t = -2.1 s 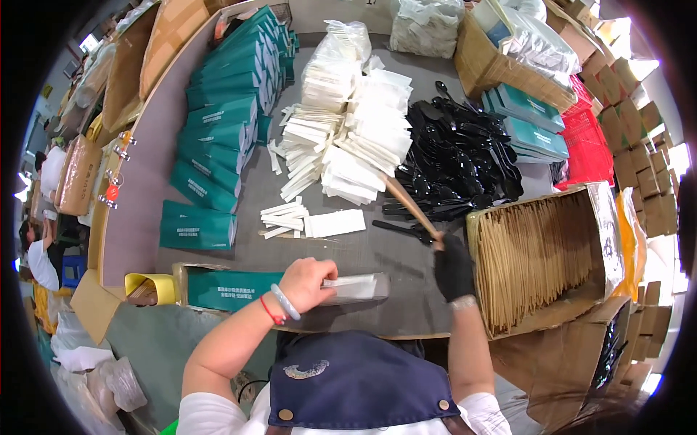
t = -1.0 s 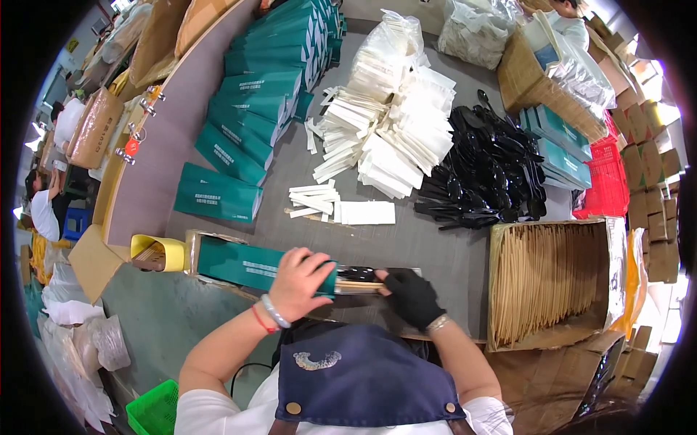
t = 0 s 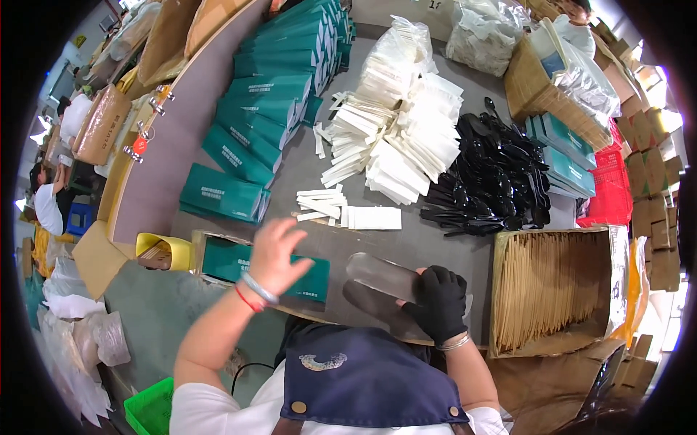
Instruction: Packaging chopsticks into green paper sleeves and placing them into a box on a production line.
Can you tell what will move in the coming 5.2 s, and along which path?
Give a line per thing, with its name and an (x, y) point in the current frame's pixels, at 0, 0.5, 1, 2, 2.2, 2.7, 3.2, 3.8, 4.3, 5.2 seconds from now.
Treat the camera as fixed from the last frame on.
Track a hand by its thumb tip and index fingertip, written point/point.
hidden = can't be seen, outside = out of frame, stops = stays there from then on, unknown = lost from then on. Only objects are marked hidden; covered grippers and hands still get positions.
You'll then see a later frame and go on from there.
metal guide scoop: (394, 279) (371, 292) stops
green paper sleeve: (261, 270) (261, 268) (262, 270) (262, 270) (262, 270) (262, 270) (262, 270) (262, 270) (262, 270) (279, 273)
pair of wooden chopsticks: hidden hidden hidden (461, 209) (455, 202) (393, 222) (472, 253) (386, 275) (408, 262) (367, 290)
black plastic spoon: hidden hidden hidden hidden hidden hidden (445, 276) (422, 277) (387, 287) (356, 277)
folded white napkin: (374, 219) (374, 219) (374, 219) (375, 235) (377, 237) (378, 235) (369, 287) (368, 290) (368, 290) (365, 297)
left hand: (305, 267)/(302, 234) (330, 288)/(304, 243) (312, 205)/(311, 204) (352, 243)/(356, 229) (355, 245)/(358, 228) (359, 245)/(362, 231) (347, 281)/(358, 275) (339, 307)/(349, 289) (342, 310)/(353, 287) (336, 304)/(347, 270)
right hand: (403, 303)/(419, 276) (371, 308)/(380, 279) (515, 290)/(526, 285) (484, 248)/(491, 236) (479, 229)/(482, 218) (438, 246)/(444, 238) (463, 274)/(467, 268) (423, 287)/(423, 277) (417, 284)/(418, 275) (383, 294)/(384, 284)

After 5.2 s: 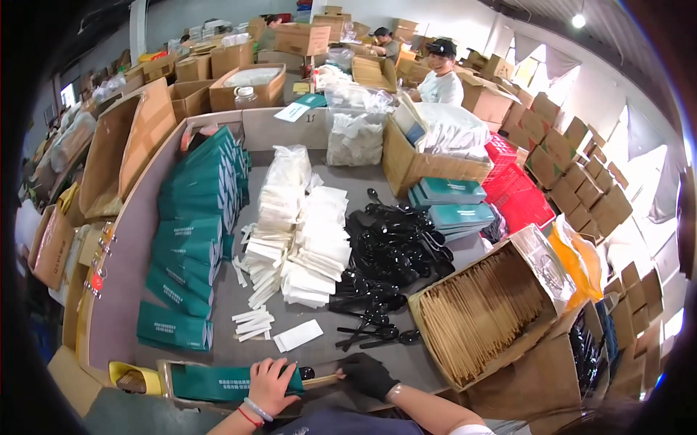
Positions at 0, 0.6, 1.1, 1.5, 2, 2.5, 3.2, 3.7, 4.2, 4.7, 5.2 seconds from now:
metal guide scoop: (325, 375) (346, 371) (341, 364) (331, 371) (314, 381) (313, 372) stops
green paper sleeve: (240, 383) (241, 375) (174, 329) stops
green paper sleeve: hidden hidden (222, 381) (222, 380) (221, 380) (223, 381) (223, 381) (223, 381) (223, 381) (223, 381) (241, 380)
pair of wooden chopsticks: hidden hidden hidden hidden hidden hidden (497, 294) (383, 316) (349, 344) (309, 362) (313, 383)
black plastic spoon: hidden hidden hidden hidden hidden (396, 336) (396, 336) (385, 340) (371, 336) (316, 373) (310, 373)
folded white napkin: (298, 335) (298, 335) (298, 335) (298, 335) (298, 335) (298, 335) (307, 331) (308, 333) (322, 378) (311, 379) hidden
left hand: (298, 398)/(295, 368) (292, 388)/(302, 376) (286, 380)/(273, 359) (288, 378)/(257, 355) (288, 378)/(255, 353) (261, 342)/(254, 328) (290, 341)/(285, 335) (295, 346)/(289, 332) (304, 390)/(304, 376) (290, 403)/(292, 387) (300, 399)/(296, 367)
right hand: (335, 379)/(333, 371) (333, 385)/(327, 358) (343, 377)/(350, 351) (342, 379)/(345, 353) (324, 386)/(320, 359) (445, 324)/(452, 317) (495, 325)/(494, 327) (397, 346)/(399, 342) (384, 349)/(383, 342) (343, 371)/(337, 356) (327, 387)/(323, 378)

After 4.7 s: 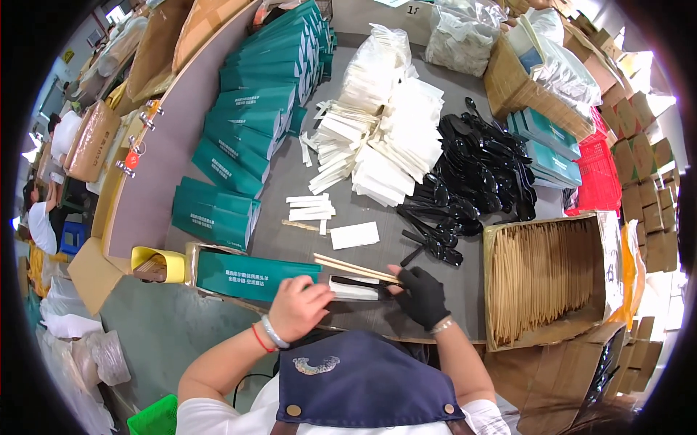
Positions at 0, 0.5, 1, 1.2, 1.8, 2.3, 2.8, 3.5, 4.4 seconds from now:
metal guide scoop: (359, 288) (359, 288) (379, 289) (374, 285) (376, 293) (369, 289) stops
green paper sleeve: (255, 276) (276, 278) (283, 279) (254, 258) (213, 203) stops
pair of wooden chopsticks: (357, 270) (354, 294) hidden hidden hidden hidden hidden hidden hidden
pair of wooden chopsticks: hidden hidden hidden hidden hidden hidden hidden (529, 290) (411, 214)
folded white napkin: (355, 235) (355, 235) (355, 235) (355, 235) (355, 235) (355, 235) (355, 235) (366, 237) (364, 290)
left hand: (323, 313)/(331, 294) (334, 310)/(343, 272) (333, 301)/(355, 282) (307, 281)/(322, 270) (324, 289)/(296, 250) (308, 234)/(308, 221) (315, 216)/(312, 216) (346, 244)/(345, 228) (339, 297)/(346, 292)
right hand: (389, 289)/(389, 271) (368, 303)/(366, 291) (369, 303)/(377, 274) (389, 305)/(401, 274) (390, 311)/(401, 280) (421, 280)/(435, 262) (526, 300)/(529, 302) (495, 296)/(492, 295) (423, 252)/(436, 242)

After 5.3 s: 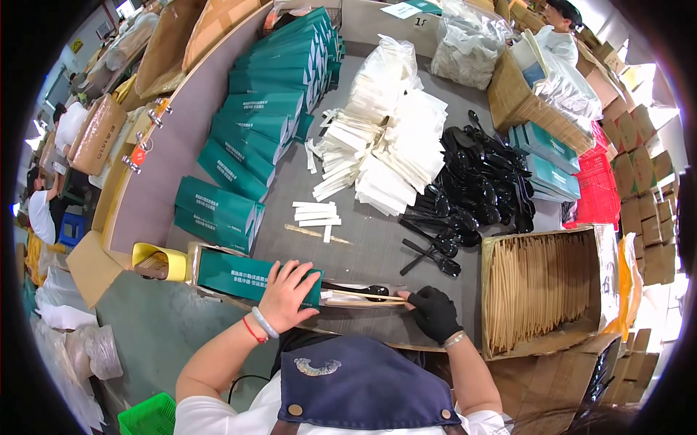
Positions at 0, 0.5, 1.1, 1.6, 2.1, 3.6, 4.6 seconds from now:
metal guide scoop: (362, 296) (362, 296) (362, 296) (395, 298) (397, 294) (363, 297) (363, 297)
green paper sleeve: (258, 278) (270, 278) (282, 288) (282, 289) (263, 276) (231, 180) (231, 180)
bunch of white napkins: hidden (386, 192) (386, 192) (386, 192) (386, 192) (373, 186) (372, 223)
left hand: (314, 313)/(317, 276) (330, 314)/(339, 279) (346, 309)/(367, 287) (348, 305)/(367, 286) (354, 298)/(357, 296) (310, 227)/(310, 222) (316, 215)/(316, 215)
right hand: (407, 307)/(401, 295) (384, 306)/(381, 294) (375, 306)/(380, 284) (346, 305)/(356, 296) (381, 311)/(394, 282) (377, 211)/(388, 179) (519, 300)/(529, 296)

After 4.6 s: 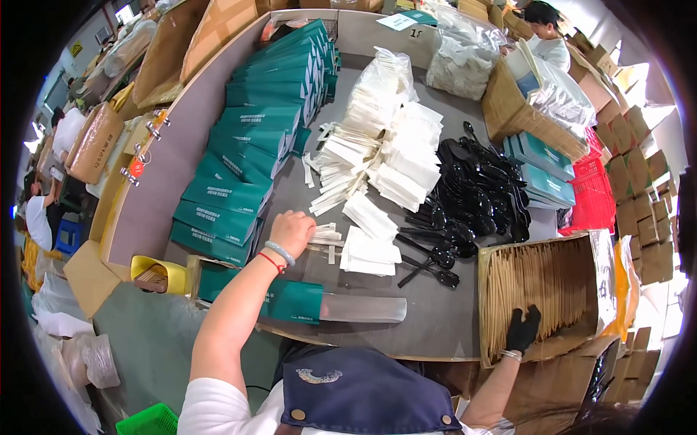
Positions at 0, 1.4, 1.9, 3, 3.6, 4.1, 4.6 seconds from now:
metal guide scoop: (363, 309) (363, 309) (363, 309) (389, 298) (362, 312) stops
green paper sleeve: (261, 294) (261, 294) (258, 294) (247, 252) (219, 198) stops
pair of wooden chopsticks: hidden (384, 282) (361, 310) hidden hidden hidden hidden
black plastic spoon: (436, 273) (418, 296) (355, 302) hidden hidden hidden hidden
folded white napkin: (370, 250) (358, 309) (340, 312) hidden hidden hidden hidden
left hand: (313, 229)/(313, 229) (334, 338)/(344, 322) (316, 327)/(319, 297) (301, 286)/(314, 276) (322, 305)/(296, 268) (311, 243)/(309, 238) (361, 251)/(359, 240)
right hand: (516, 307)/(526, 303) (417, 295)/(419, 286) (399, 319)/(393, 304) (393, 319)/(407, 291) (366, 329)/(375, 299) (480, 298)/(492, 289) (517, 309)/(521, 307)

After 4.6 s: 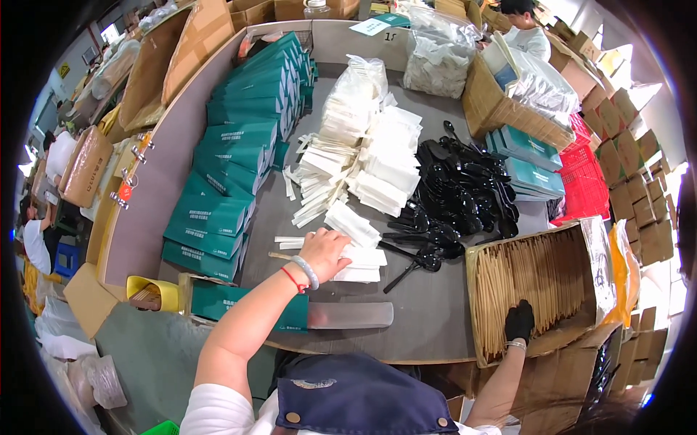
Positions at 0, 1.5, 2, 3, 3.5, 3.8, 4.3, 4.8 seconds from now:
metal guide scoop: (350, 315) (350, 315) (350, 315) (361, 321) (366, 315) (351, 322) (343, 313) (343, 313)
green paper sleeve: (249, 306) (249, 306) (250, 307) (271, 311) (209, 215) stops
pair of wooden chopsticks: hidden (321, 302) (353, 323) hidden hidden hidden hidden hidden
black plastic spoon: (412, 256) hidden (351, 314) hidden hidden hidden hidden hidden
folded white napkin: (362, 258) (342, 319) (341, 319) hidden hidden hidden hidden hidden
small white toothpick packet: hidden hidden hidden hidden (293, 239) (293, 239) (297, 243) (303, 251)
left hand: (348, 259)/(347, 248) (315, 338)/(323, 325) (302, 336)/(305, 309) (325, 325)/(339, 319) (312, 316)/(289, 282) (314, 319)/(287, 280) (282, 253)/(281, 246) (288, 257)/(285, 254)
right hand: (515, 307)/(519, 304) (366, 310)/(367, 301) (392, 329)/(385, 315) (365, 334)/(372, 307) (380, 333)/(390, 304) (354, 337)/(362, 308) (514, 273)/(530, 264) (527, 280)/(540, 278)

